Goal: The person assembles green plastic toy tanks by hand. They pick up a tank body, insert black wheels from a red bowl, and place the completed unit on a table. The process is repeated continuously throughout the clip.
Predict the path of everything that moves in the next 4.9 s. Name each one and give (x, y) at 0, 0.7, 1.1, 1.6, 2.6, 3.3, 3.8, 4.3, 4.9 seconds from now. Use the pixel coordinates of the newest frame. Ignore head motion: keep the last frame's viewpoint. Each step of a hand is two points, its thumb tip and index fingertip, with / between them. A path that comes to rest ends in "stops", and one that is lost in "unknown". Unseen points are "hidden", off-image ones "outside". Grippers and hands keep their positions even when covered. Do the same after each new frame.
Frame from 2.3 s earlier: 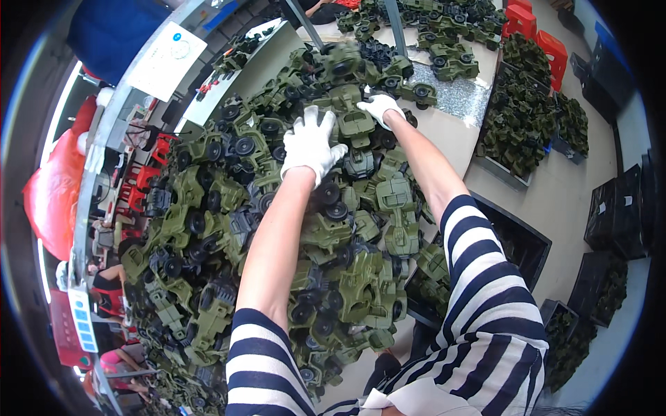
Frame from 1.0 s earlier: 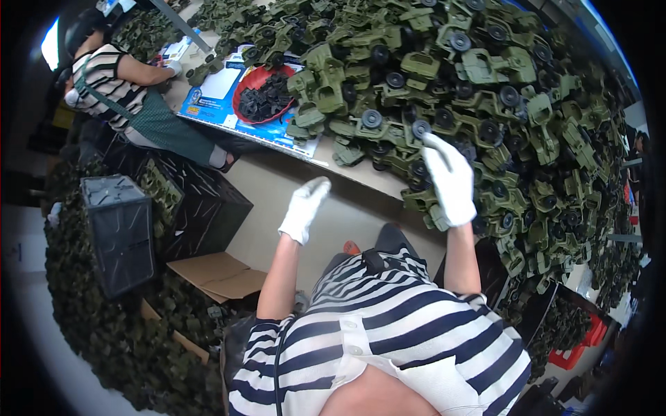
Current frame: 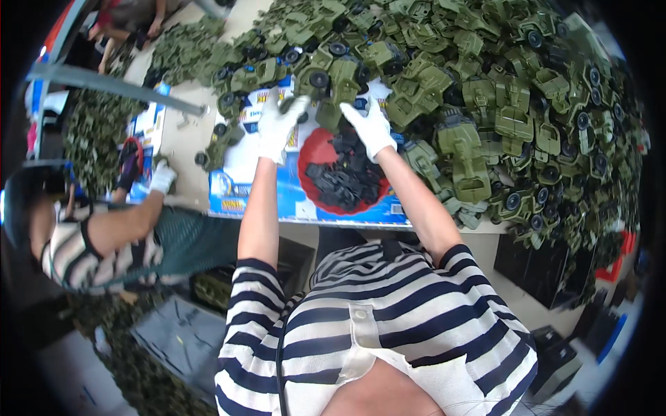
green toy vehicle: (339, 94) (363, 126) (508, 219) hidden hidden hidden hidden hidden hidden
green toy vehicle: (308, 87) (305, 94) (325, 115) (471, 150) hidden hidden hidden hidden hidden
green toy vehicle: hidden hidden hidden (372, 94) (372, 94) (299, 95) (302, 99) (302, 106) (338, 86)
left hand: (307, 107)/(279, 89) (305, 136)/(296, 104) (334, 162)/(308, 124) (444, 197)/(444, 140) (413, 167)/(415, 128) (289, 132)/(264, 119) (308, 117)/(300, 111) (307, 110)/(310, 106) (334, 95)/(343, 104)
right hand: (344, 110)/(371, 99) (361, 126)/(364, 112) (512, 229)/(506, 213) (645, 203)/(637, 193) (628, 159)/(623, 151) (303, 92)/(314, 99) (356, 86)/(387, 87) (362, 81)/(385, 82) unknown

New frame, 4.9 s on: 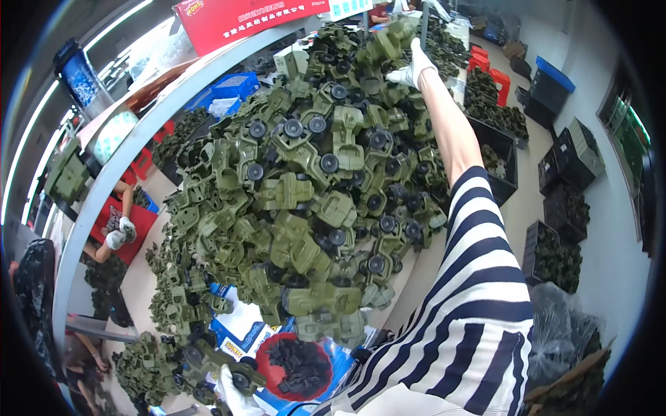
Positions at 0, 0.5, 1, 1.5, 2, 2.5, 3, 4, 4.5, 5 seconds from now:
green toy vehicle: (221, 369) (331, 220) (376, 38) hidden hidden hidden hidden hidden hidden hidden
green toy vehicle: outside outside outside outside (218, 413) (267, 413) (261, 412) outside stops
black plastic part: hidden hidden hidden hidden hidden hidden (276, 340) (253, 395) (257, 387) (254, 386)
left hand: (226, 372)/(237, 366) (340, 272)/(299, 245) (323, 286)/(303, 266) (269, 378)/(261, 372) outside outside/(262, 403) (249, 415)/outside outside/(262, 400) unknown
right hand: (408, 43)/(397, 66) (348, 279)/(349, 227) (398, 42)/(385, 50) (344, 262)/(328, 259) (279, 377)/(275, 367) (280, 359)/(278, 348) (277, 344)/(277, 340) (255, 393)/(248, 388) (260, 386)/(254, 383) (254, 382)/(252, 383)

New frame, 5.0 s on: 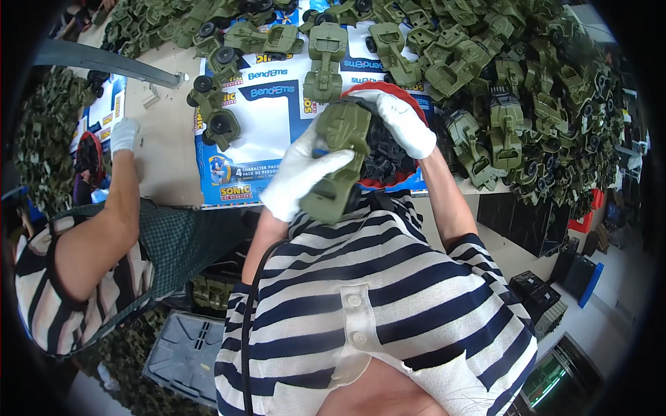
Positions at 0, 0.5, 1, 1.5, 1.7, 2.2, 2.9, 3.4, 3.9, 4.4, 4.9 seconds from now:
green toy vehicle: (336, 161) (352, 163) (307, 124) hidden hidden hidden hidden hidden hidden hidden hidden
green toy vehicle: (326, 61) (326, 61) (326, 61) (326, 61) (326, 61) (321, 84) (281, 116) (308, 146) (331, 155) (334, 155) (351, 157)
black plastic part: (359, 104) (346, 109) hidden hidden hidden hidden hidden hidden hidden hidden hidden
black plastic part: hidden hidden hidden hidden hidden (371, 109) (370, 110) (366, 113) (363, 105) (360, 104) (349, 101)
left hand: (352, 156)/(338, 114) (348, 143)/(332, 99) (282, 90)/(267, 78) (307, 87)/(298, 77) (289, 82)/(261, 71) (316, 100)/(310, 73) (293, 117)/(283, 103) (315, 143)/(312, 124) (341, 150)/(342, 128) (344, 149)/(343, 127) (349, 125)/(341, 95)
right hand: (374, 102)/(354, 99) (348, 129)/(349, 102) (332, 147)/(329, 116) (597, 68)/(593, 69) (462, 79)/(466, 68) (377, 110)/(385, 107) (371, 120)/(371, 100) (371, 122)/(370, 102) (379, 119)/(358, 96) (377, 114)/(357, 96) (366, 98)/(348, 94)

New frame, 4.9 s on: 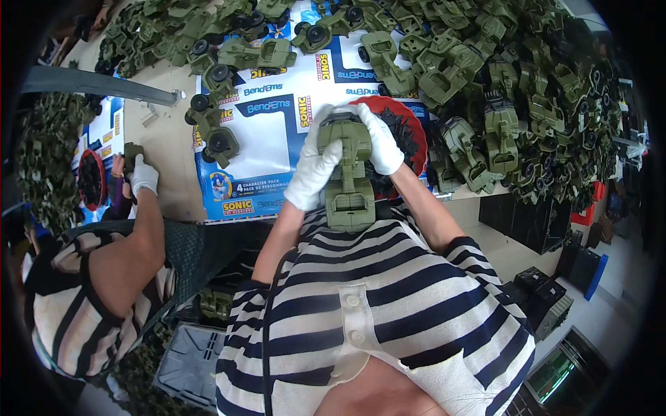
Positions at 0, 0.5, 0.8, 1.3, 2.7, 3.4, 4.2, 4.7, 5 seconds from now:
green toy vehicle: (347, 173) (346, 175) (362, 138) (570, 192) hidden hidden hidden hidden hidden
green toy vehicle: (211, 130) (211, 130) (211, 130) hidden (215, 112) (243, 141) (268, 164) (313, 173) (318, 179)
black plastic part: hidden hidden hidden hidden hidden (385, 119) (369, 122) (341, 115) (360, 129)
left hand: (342, 142)/(334, 111) (338, 133)/(333, 115) (327, 104)/(303, 74) (370, 93)/(360, 78) (253, 113)/(229, 113) (247, 169)/(252, 156) (282, 163)/(274, 145) (332, 181)/(326, 144) (339, 183)/(334, 142)
right hand: (358, 112)/(341, 109) (345, 133)/(347, 117) (356, 165)/(355, 124) (564, 198)/(561, 186) (506, 163)/(512, 152) (393, 134)/(396, 125) (372, 125)/(368, 117) (350, 116)/(348, 102) (361, 140)/(344, 121)

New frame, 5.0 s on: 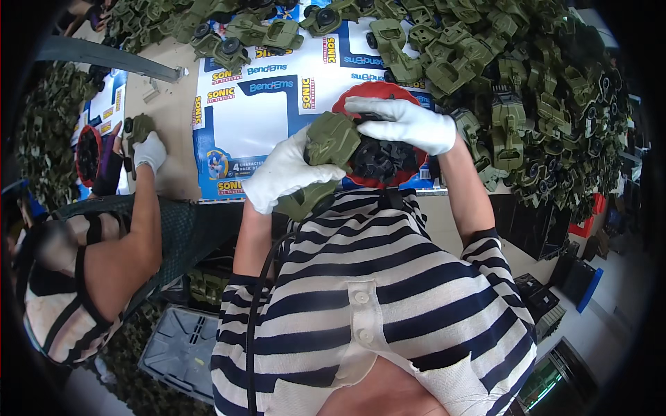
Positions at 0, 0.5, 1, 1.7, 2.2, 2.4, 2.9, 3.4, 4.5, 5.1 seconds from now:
green toy vehicle: (318, 165) (325, 169) (330, 171) (332, 157) (270, 143) (253, 129) stops
green toy vehicle: hidden (289, 90) (289, 90) (289, 90) (289, 90) (288, 85) (331, 103) (302, 140) (330, 152) (338, 148)
black plastic part: (366, 116) (368, 106) (359, 111) (323, 107) hidden hidden hidden hidden hidden hidden
black plastic part: hidden hidden hidden hidden hidden hidden hidden (386, 103) (354, 91) (335, 95)
left hand: (341, 172)/(338, 129) (346, 170)/(344, 137) (355, 166)/(349, 147) (324, 127)/(314, 98) (239, 121)/(248, 115) (236, 117)/(221, 113) (327, 132)/(308, 67) (311, 143)/(311, 126) (347, 137)/(349, 123) (347, 142)/(342, 114)
right hand: (367, 128)/(350, 108) (377, 115)/(359, 93) (376, 119)/(354, 103) (330, 124)/(326, 102) (319, 105)/(328, 82) (315, 121)/(313, 76) (326, 76)/(320, 78) (381, 110)/(391, 99) (377, 97)/(359, 81) (354, 101)/(345, 91)

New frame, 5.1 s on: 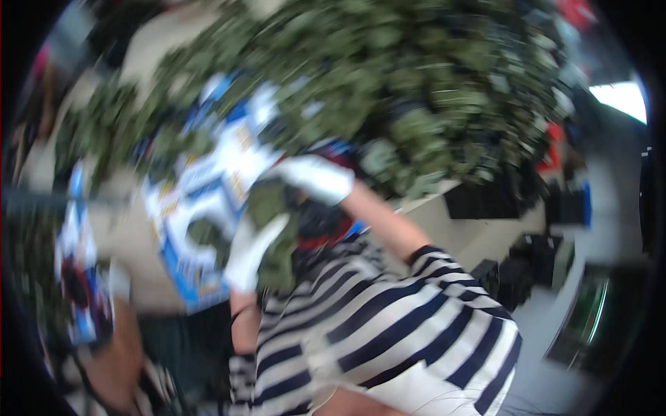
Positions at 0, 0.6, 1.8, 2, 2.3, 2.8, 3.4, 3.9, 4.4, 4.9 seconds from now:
green toy vehicle: (274, 231) (270, 238) (218, 208) stops
green toy vehicle: hidden (298, 148) (256, 193) (249, 209) (268, 255) (255, 254) (262, 252) (267, 248) (272, 246) (286, 221)
black plastic part: (258, 184) (244, 195) hidden hidden hidden hidden hidden hidden hidden hidden
black plastic part: hidden hidden (300, 170) (300, 170) (300, 170) (295, 171) (266, 197) (273, 183) (274, 193) (258, 176)
left hand: (282, 221)/(271, 197) (249, 203)/(248, 190) (244, 187)/(232, 169) (225, 207)/(220, 190) (279, 267)/(247, 195) (260, 241)/(258, 210) (259, 236)/(267, 208) (272, 225)/(269, 197) (278, 224)/(275, 196) (284, 206)/(247, 171)
right hand: (277, 180)/(267, 174) (256, 213)/(251, 183) (291, 222)/(286, 186) (294, 229)/(279, 193) (267, 231)/(255, 220) (308, 168)/(308, 162) (282, 198)/(270, 180) (292, 182)/(276, 169) (297, 190)/(280, 181) (277, 169)/(264, 169)

